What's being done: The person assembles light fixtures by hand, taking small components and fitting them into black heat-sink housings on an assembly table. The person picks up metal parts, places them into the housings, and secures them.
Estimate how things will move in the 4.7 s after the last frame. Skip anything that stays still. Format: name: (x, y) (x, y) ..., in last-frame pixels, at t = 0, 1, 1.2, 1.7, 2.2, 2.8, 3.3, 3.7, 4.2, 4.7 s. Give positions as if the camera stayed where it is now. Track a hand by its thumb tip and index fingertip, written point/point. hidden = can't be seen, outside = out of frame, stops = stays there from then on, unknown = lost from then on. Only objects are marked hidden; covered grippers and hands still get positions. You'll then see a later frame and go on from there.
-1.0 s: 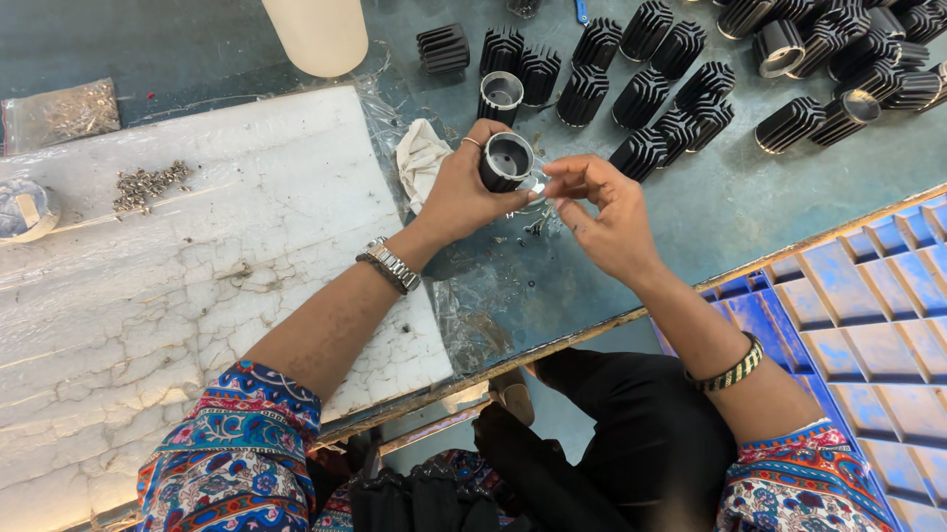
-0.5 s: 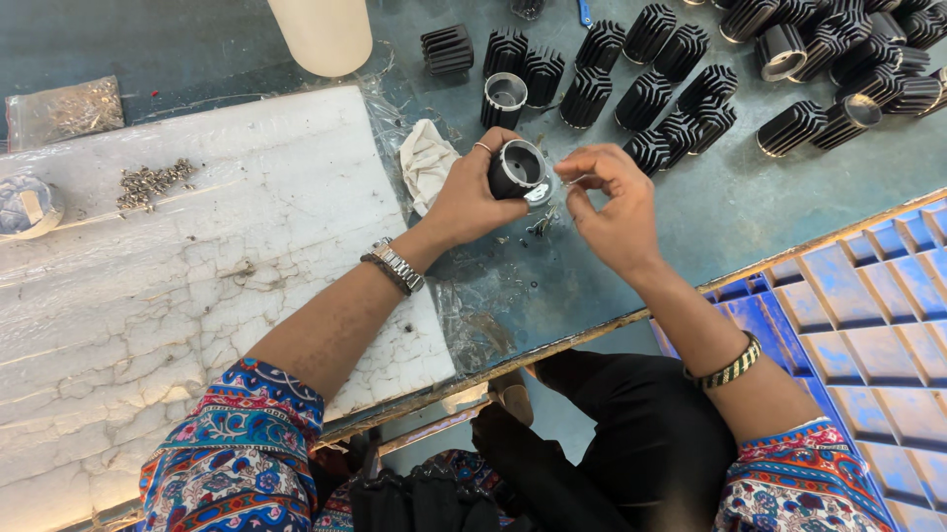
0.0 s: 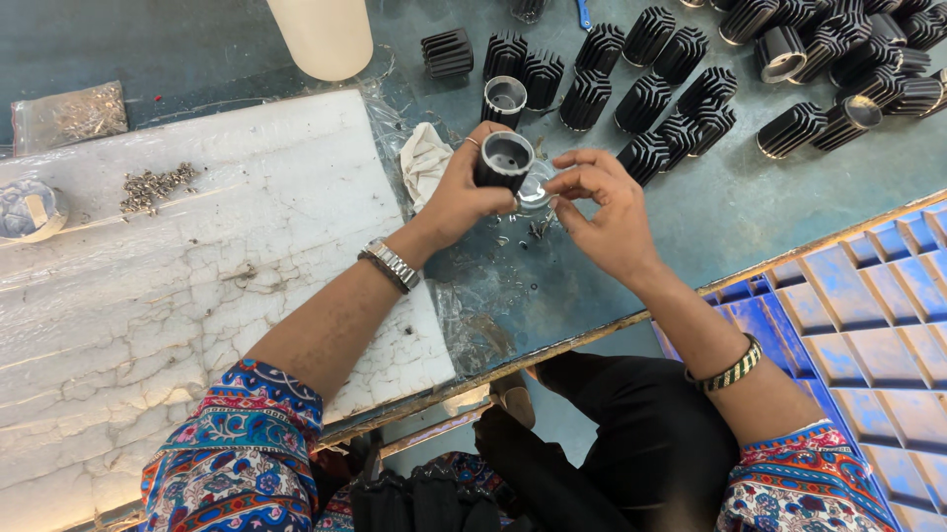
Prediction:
black finned heat-sink housing: (503, 161) (481, 149) (454, 126) (440, 127) (434, 125) (439, 126) (445, 129) (428, 122) (395, 97) (486, 198)
small clear plastic cup: (534, 189) (534, 189) (531, 188) (591, 226) (579, 226) (557, 227) stops
bunch of small metal pins: hidden (521, 231) (521, 231) (521, 231) (513, 221) (486, 285) (519, 279) (540, 291) (514, 275) (517, 279)
left hand: (510, 200)/(514, 143) (494, 167)/(482, 116) (478, 146)/(459, 97) (468, 146)/(450, 99) (464, 140)/(444, 96) (468, 143)/(449, 99) (471, 147)/(454, 103) (458, 135)/(433, 90) (396, 76)/(411, 77) (512, 143)/(528, 204)
right hand: (561, 206)/(553, 196) (554, 212)/(546, 163) (533, 219)/(512, 138) (602, 248)/(564, 181) (545, 213)/(511, 190) (491, 292)/(471, 269) (563, 313)/(520, 280) (563, 288)/(545, 279) (533, 282)/(518, 275) (529, 283)/(517, 271)

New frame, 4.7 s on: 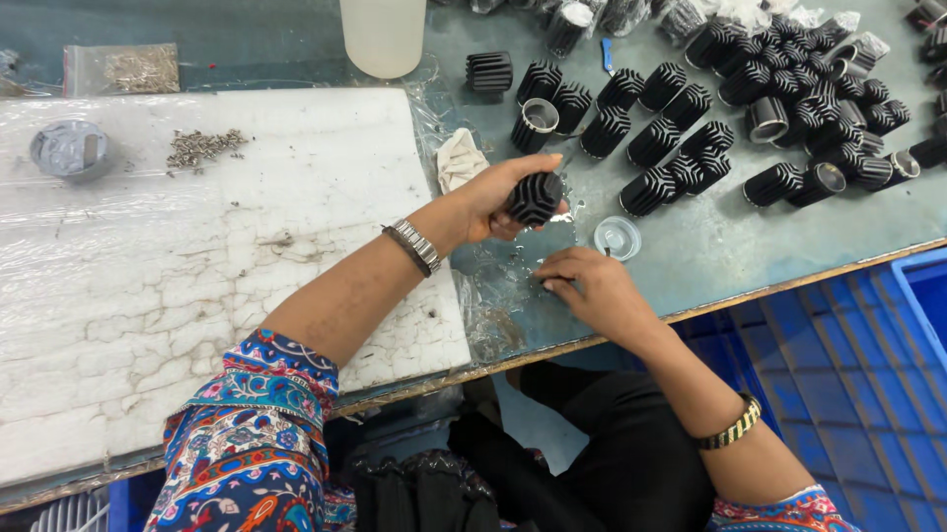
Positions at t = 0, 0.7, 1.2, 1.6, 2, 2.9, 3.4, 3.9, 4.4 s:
black finned heat-sink housing: (534, 198) (404, 75) (387, 88) (371, 100) stops
crumpled white cloth: (460, 160) (460, 160) (460, 160) (460, 160) (460, 160) (460, 160) (460, 160) (476, 202) (470, 147)
bunch of small metal pins: (543, 279) (624, 232) (616, 234) (612, 266) (619, 262) (563, 264) (576, 278) (589, 293) (592, 286)
left hand: (555, 153)/(559, 211) (408, 91)/(391, 77) unknown
right hand: (549, 286)/(539, 273) (632, 224)/(629, 215) (613, 243)/(610, 211) (609, 264)/(606, 250) (607, 274)/(608, 242) (568, 254)/(559, 244) (528, 295)/(519, 278) (547, 246)/(532, 233) (614, 308)/(580, 277)

